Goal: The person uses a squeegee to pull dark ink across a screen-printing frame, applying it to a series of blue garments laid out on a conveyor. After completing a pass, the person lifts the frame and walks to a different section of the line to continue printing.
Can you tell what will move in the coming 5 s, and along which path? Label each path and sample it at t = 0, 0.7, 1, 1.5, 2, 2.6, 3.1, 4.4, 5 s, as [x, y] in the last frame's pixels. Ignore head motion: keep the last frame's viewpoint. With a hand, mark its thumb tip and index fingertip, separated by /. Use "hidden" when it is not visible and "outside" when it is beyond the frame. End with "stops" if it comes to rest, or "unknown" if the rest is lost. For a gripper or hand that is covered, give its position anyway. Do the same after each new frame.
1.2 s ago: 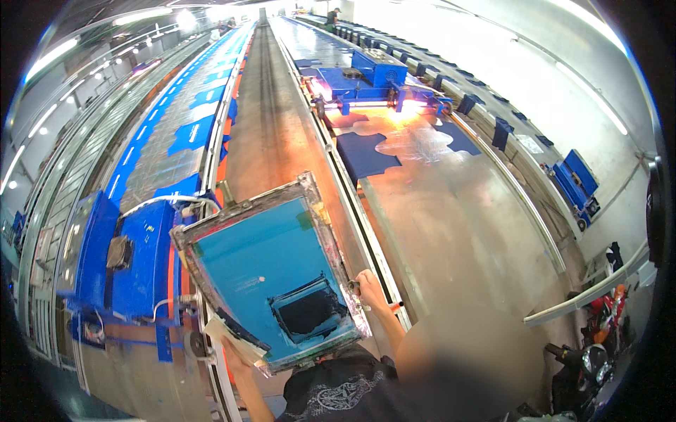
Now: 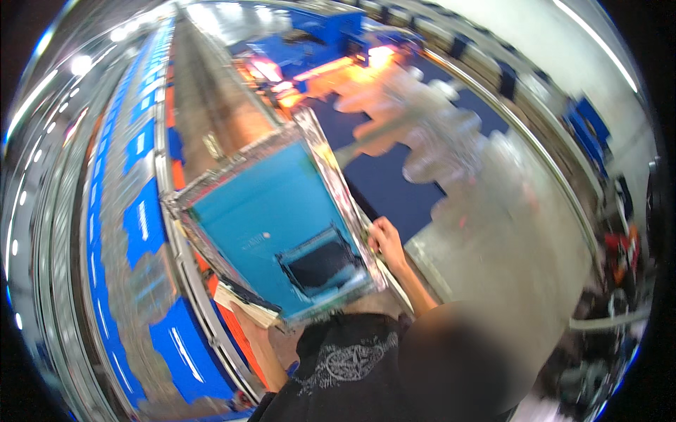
screen-printing frame with teal mesh: [278, 227] [411, 172] [411, 186] [406, 198] [400, 210] [405, 207] [405, 207] [406, 214] [408, 217]
wooden squeegee with inky blade: [247, 305] [345, 149] [361, 153] [360, 168] [381, 173] [394, 231] [408, 229] [372, 256] [373, 258]
left hand: [231, 305]/[238, 291] [334, 134]/[346, 141] [356, 140]/[366, 149] [356, 154]/[358, 165] [378, 174]/[380, 172] [386, 225]/[396, 227] [396, 222]/[408, 224] [361, 246]/[371, 249] [366, 247]/[376, 252]
right hand: [370, 229]/[373, 233] [461, 233]/[454, 234] [456, 242]/[450, 243] [446, 251]/[440, 255] [442, 254]/[443, 260] [398, 243]/[400, 235] [441, 257]/[437, 266] [440, 270]/[436, 278] [379, 262]/[387, 255]

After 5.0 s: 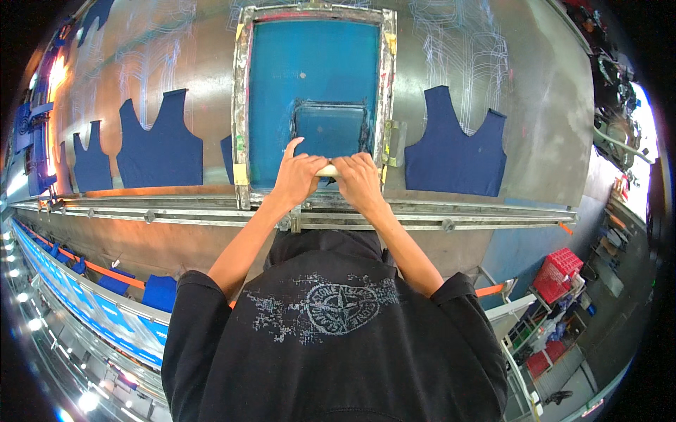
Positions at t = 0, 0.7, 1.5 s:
screen-printing frame with teal mesh: [314, 102] [313, 112] [183, 128]
wooden squeegee with inky blade: [330, 171] [322, 187] [194, 184]
left hand: [314, 168]/[326, 162] [304, 197]/[321, 184] [187, 190]/[192, 182]
right hand: [339, 169]/[338, 158] [405, 120]/[403, 133] [254, 124]/[257, 133]

